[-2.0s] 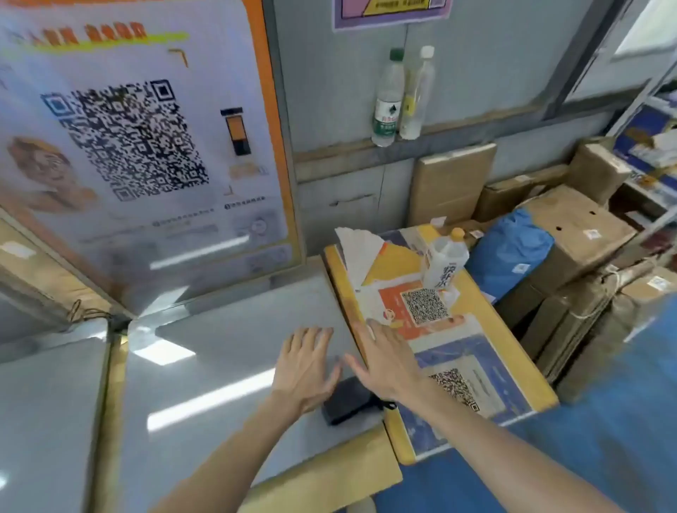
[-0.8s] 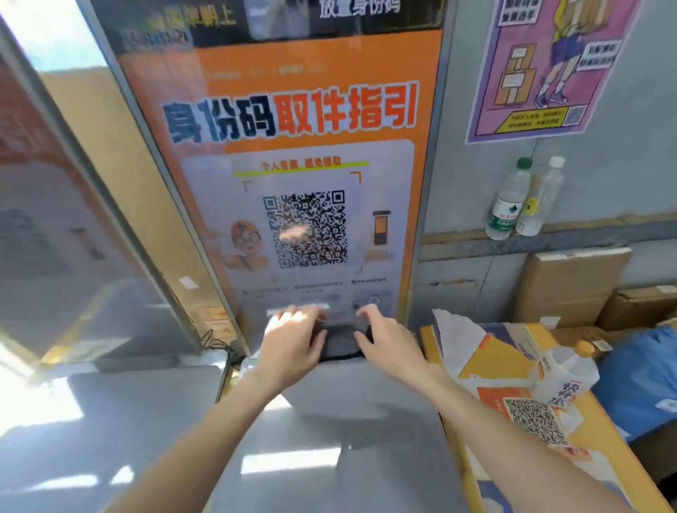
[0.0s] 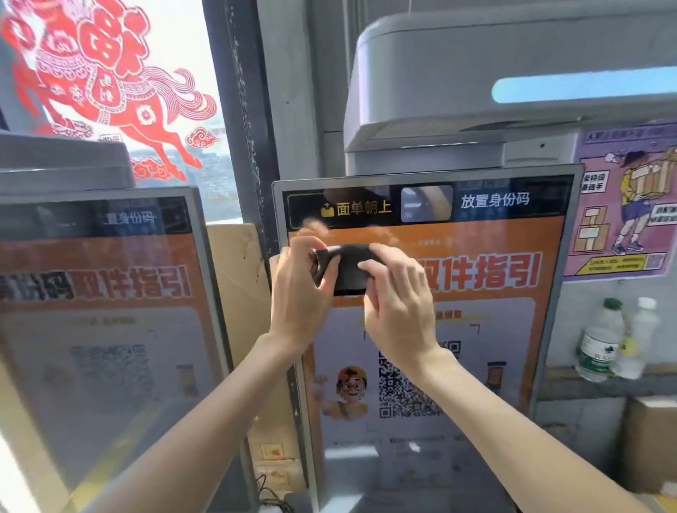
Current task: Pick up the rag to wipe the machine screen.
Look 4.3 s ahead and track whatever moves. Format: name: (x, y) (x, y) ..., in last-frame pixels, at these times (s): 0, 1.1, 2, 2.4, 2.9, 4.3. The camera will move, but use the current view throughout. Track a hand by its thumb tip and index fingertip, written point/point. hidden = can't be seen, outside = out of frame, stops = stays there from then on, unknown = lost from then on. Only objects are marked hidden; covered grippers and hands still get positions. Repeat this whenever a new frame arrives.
dark grey folded rag: (349, 268) (323, 232) (363, 210) (400, 195) (440, 198) (496, 203)
left hand: (331, 260)/(319, 250) (329, 324)/(311, 283) (366, 320)/(346, 269) (382, 318)/(347, 269) (413, 317)/(406, 264) (448, 325)/(447, 272)
right hand: (378, 282)/(371, 260) (325, 270)/(307, 234) (355, 247)/(345, 210) (382, 230)/(377, 188) (425, 233)/(421, 191) (463, 239)/(458, 200)

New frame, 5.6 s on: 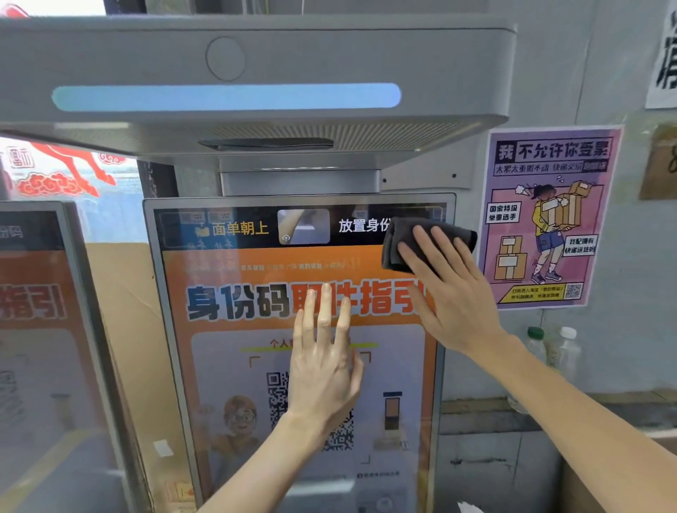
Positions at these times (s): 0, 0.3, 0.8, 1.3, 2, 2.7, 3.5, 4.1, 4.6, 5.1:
dark grey folded rag: (428, 244) (434, 212) (427, 283) (412, 288) (359, 255) (315, 247) (287, 300) (248, 291) (241, 285) (203, 257)
left hand: (352, 351)/(339, 298) (351, 352)/(339, 300) (348, 362)/(340, 306) (339, 360)/(338, 307) (292, 359)/(293, 307) (237, 352)/(227, 302) (227, 359)/(226, 307) (211, 362)/(192, 314) (211, 364)/(192, 317) (202, 367)/(163, 330)
right hand: (410, 278)/(408, 238) (415, 245)/(420, 204) (408, 314)/(406, 275) (391, 323)/(389, 281) (342, 294)/(339, 250) (306, 284)/(297, 242) (278, 337)/(264, 299) (243, 325)/(226, 289) (233, 319)/(219, 282) (194, 295)/(178, 254)

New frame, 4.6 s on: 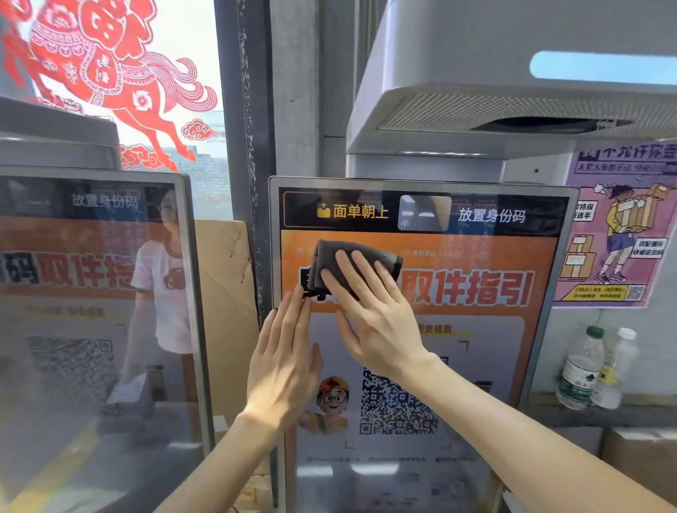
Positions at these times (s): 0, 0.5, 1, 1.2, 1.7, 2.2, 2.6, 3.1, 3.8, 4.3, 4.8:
dark grey folded rag: (353, 268) (322, 238) (309, 262) (304, 258) (323, 284) (365, 315) (376, 338) (395, 315) (443, 325) (457, 300) (503, 309)
left hand: (310, 344)/(299, 297) (310, 346)/(272, 308) (271, 360)/(269, 319) (268, 358)/(272, 320) (264, 354)/(272, 331) (296, 370)/(286, 329) (324, 380)/(312, 330) (332, 381)/(311, 333) (388, 396)/(389, 335) (392, 403)/(387, 339) (423, 414)/(434, 355)
right hand: (344, 301)/(334, 264) (310, 276)/(299, 234) (301, 296)/(288, 257) (294, 296)/(282, 254) (314, 316)/(303, 279) (362, 343)/(349, 308) (371, 371)/(357, 335) (386, 350)/(376, 312) (429, 360)/(421, 323) (443, 336)/(439, 296) (488, 339)/(486, 300)

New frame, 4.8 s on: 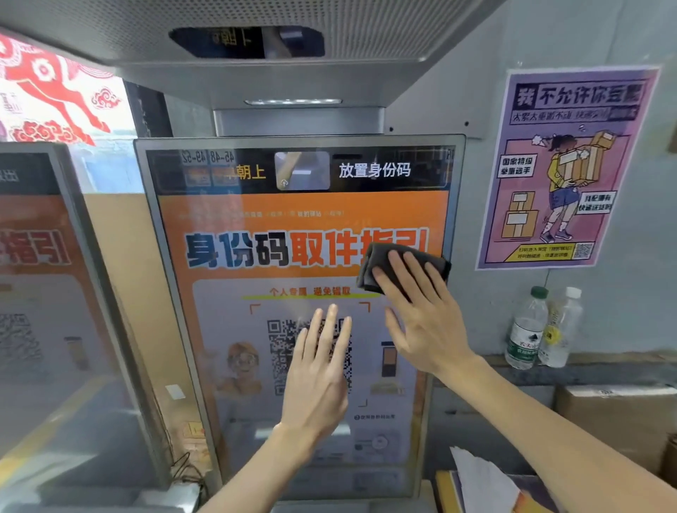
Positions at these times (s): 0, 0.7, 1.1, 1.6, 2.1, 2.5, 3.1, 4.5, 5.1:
dark grey folded rag: (403, 269) (425, 263) (424, 318) (419, 303) (409, 309) (399, 351) (351, 338) (289, 344) (270, 344)
left hand: (331, 375)/(340, 318) (353, 364)/(343, 319) (350, 364)/(342, 318) (336, 376)/(334, 330) (328, 384)/(329, 338) (326, 385)/(328, 338) (289, 370)/(287, 328) (233, 379)/(220, 339) (217, 380)/(201, 341)
right hand: (391, 299)/(385, 260) (412, 293)/(408, 255) (413, 352)/(404, 317) (403, 336)/(402, 301) (394, 339)/(390, 303) (389, 382)/(378, 346) (342, 370)/(330, 335) (281, 375)/(268, 340) (264, 373)/(249, 340)

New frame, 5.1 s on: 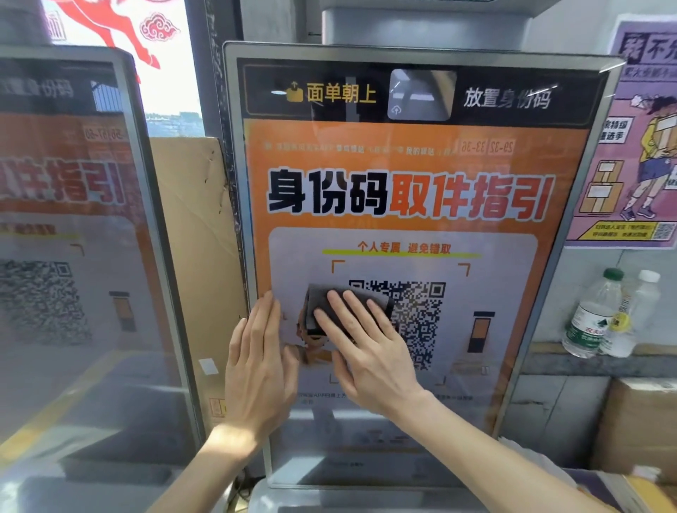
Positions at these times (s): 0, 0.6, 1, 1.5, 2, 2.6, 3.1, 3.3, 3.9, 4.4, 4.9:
dark grey folded rag: (347, 309) (307, 323) (294, 307) (282, 286) (302, 343) (358, 314) (367, 365) (379, 322) (435, 314) (441, 353) (443, 378)
left hand: (284, 347)/(270, 301) (264, 339)/(246, 299) (250, 336)/(248, 302) (221, 333)/(246, 320) (226, 363)/(254, 350) (293, 380)/(285, 340) (309, 387)/(292, 342) (310, 385)/(290, 342) (379, 409)/(373, 360) (381, 410)/(369, 362) (404, 425)/(397, 372)
right hand: (338, 341)/(325, 302) (303, 356)/(286, 317) (285, 342)/(272, 303) (270, 319)/(264, 280) (294, 374)/(283, 337) (351, 341)/(343, 305) (364, 395)/(351, 357) (368, 353)/(362, 314) (423, 343)/(419, 305) (434, 379)/(421, 345) (437, 405)/(425, 372)

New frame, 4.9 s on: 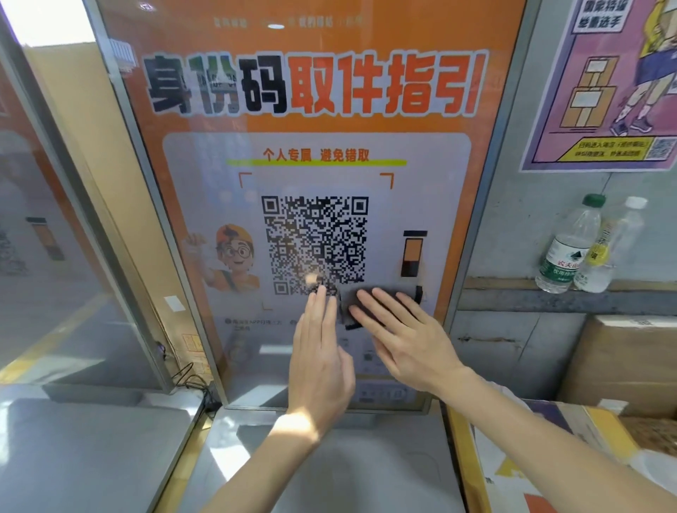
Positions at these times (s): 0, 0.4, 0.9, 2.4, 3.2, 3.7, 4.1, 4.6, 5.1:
dark grey folded rag: (381, 306) (418, 251) (443, 260) (428, 320) (387, 323) (373, 311) (365, 354) (321, 335) (319, 324)
left hand: (335, 349)/(329, 298) (364, 348)/(357, 294) (365, 349)/(359, 295) (363, 395)/(364, 341) (325, 397)/(325, 345) (323, 396)/(324, 345) (291, 394)/(290, 346) (268, 390)/(261, 342) (265, 393)/(260, 343)
right hand: (376, 332)/(360, 299) (400, 282)/(396, 243) (428, 289)/(423, 250) (412, 346)/(409, 312) (397, 337)/(371, 316) (386, 326)/(358, 305) (380, 360)/(350, 342) (335, 341)/(307, 325) (328, 334)/(303, 316)

